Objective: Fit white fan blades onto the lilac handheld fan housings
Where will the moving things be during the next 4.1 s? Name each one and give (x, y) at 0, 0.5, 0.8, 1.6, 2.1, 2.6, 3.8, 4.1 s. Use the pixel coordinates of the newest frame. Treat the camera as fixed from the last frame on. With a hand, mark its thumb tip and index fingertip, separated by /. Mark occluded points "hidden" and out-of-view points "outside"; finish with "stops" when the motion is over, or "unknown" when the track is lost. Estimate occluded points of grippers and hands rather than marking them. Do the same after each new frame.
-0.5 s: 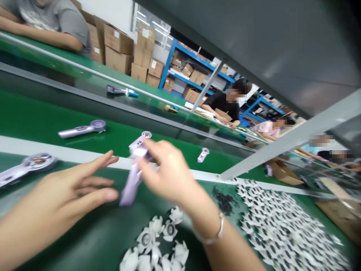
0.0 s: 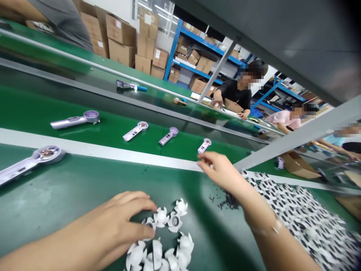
white fan blade: (148, 226) (139, 212) (134, 201) (108, 199) (59, 144) outside (71, 187) hidden
lilac fan housing: (136, 131) (136, 131) (136, 131) (136, 131) (136, 131) (90, 120) (112, 183) (180, 144)
left hand: (131, 232)/(153, 237) (131, 214)/(144, 206) (131, 207)/(142, 195) (125, 212)/(125, 190) (87, 150)/(94, 143) (65, 152)/(61, 129) (96, 198)/(108, 145) (126, 216)/(154, 210)
right hand: (198, 162)/(197, 159) (216, 195)/(213, 198) (207, 190)/(207, 195) (131, 195)/(127, 198) (116, 131)/(113, 115) (106, 127)/(107, 108) (110, 195)/(85, 173) (177, 137)/(183, 137)

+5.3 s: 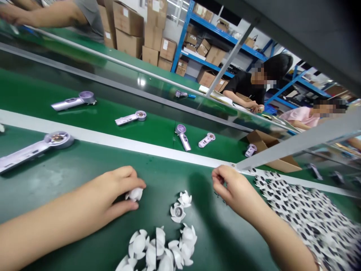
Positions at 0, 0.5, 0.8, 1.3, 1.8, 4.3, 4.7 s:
white fan blade: hidden (131, 180) (130, 180) (79, 144) (59, 162) hidden hidden
lilac fan housing: (131, 117) (131, 117) (131, 117) (131, 117) (99, 116) (177, 131) (177, 131)
right hand: (215, 179)/(214, 183) (144, 176)/(142, 182) (144, 178)/(140, 184) (116, 116)/(116, 92) (121, 126)/(114, 114) (221, 192)/(222, 196) (210, 181)/(209, 184)

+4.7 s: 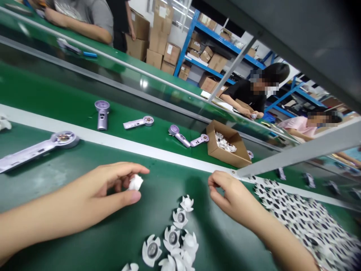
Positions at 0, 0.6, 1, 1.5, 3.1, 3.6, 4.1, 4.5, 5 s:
white fan blade: (135, 183) (133, 181) (117, 151) (86, 127) hidden hidden hidden hidden hidden
white fan blade: (152, 251) (152, 251) (152, 251) (152, 251) (152, 251) (147, 230) (143, 209) (139, 192) (132, 189)
lilac fan housing: (139, 122) (139, 122) (139, 122) (145, 128) (219, 151) (205, 145) stops
left hand: (140, 195)/(146, 176) (135, 179)/(143, 159) (120, 158)/(123, 142) (90, 132)/(93, 120) (142, 215)/(161, 202) unknown
right hand: (213, 188)/(212, 191) (145, 178)/(140, 182) (141, 130)/(136, 120) (122, 127)/(124, 96) (217, 134)/(226, 149) (226, 179)/(224, 180) (225, 195)/(226, 202) (175, 187)/(173, 190) (142, 188)/(136, 192)

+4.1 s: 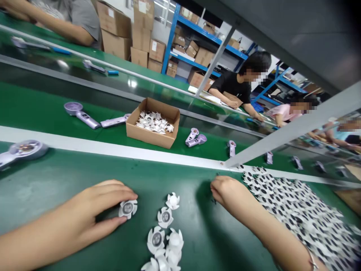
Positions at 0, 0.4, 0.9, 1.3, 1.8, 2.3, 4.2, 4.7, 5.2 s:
white fan blade: (117, 217) (111, 199) (98, 198) (73, 156) outside (42, 162) hidden hidden hidden
lilac fan housing: (115, 120) (115, 120) (115, 120) (115, 120) (37, 105) (103, 152) (128, 122) hidden hidden
lilac fan housing: (192, 135) (192, 135) (192, 135) (192, 135) (192, 135) (192, 135) (108, 104) (25, 108) hidden
shallow cardboard box: (153, 123) (153, 123) (153, 123) (153, 123) (153, 123) (153, 123) (25, 87) (64, 123) (95, 152)
heap of white fan blades: (154, 123) (154, 123) (154, 123) (154, 123) (154, 123) (154, 123) outside outside outside
right hand: (216, 188)/(217, 194) (153, 188)/(150, 192) (114, 194)/(104, 201) (98, 151)/(87, 148) (66, 110)/(74, 104) (92, 171)/(90, 132) (120, 98)/(129, 104) (73, 103)/(92, 110) unknown

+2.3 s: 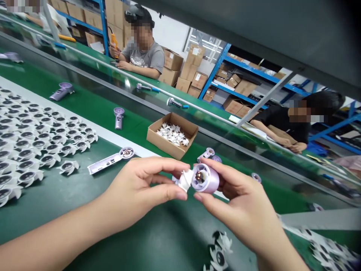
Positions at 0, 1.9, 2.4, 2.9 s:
lilac fan housing: (204, 179) (181, 143) hidden hidden
lilac fan housing: (206, 154) (177, 134) (156, 138) hidden
shallow cardboard box: (172, 135) (130, 96) (135, 121) (146, 175)
heap of white fan blades: (173, 135) (132, 96) (135, 119) (144, 173)
left hand: (188, 192)/(191, 172) (138, 121)/(125, 125) unknown
right hand: (197, 192)/(199, 163) (181, 123)/(185, 128) (158, 125)/(166, 131) (205, 209)/(185, 164)

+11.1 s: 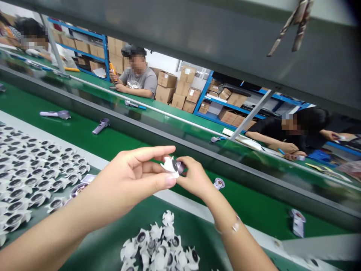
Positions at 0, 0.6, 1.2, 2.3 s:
white fan blade: (171, 166) (188, 200) (187, 200) hidden
white fan blade: (168, 218) (168, 218) (168, 218) (167, 204)
lilac fan housing: (179, 166) (198, 208) (194, 211) (214, 185)
left hand: (175, 176)/(176, 153) (189, 212)/(191, 194) (190, 211)/(183, 173) (168, 209)/(171, 201)
right hand: (178, 179)/(178, 164) (201, 220)/(202, 188) (199, 208)/(196, 182) outside

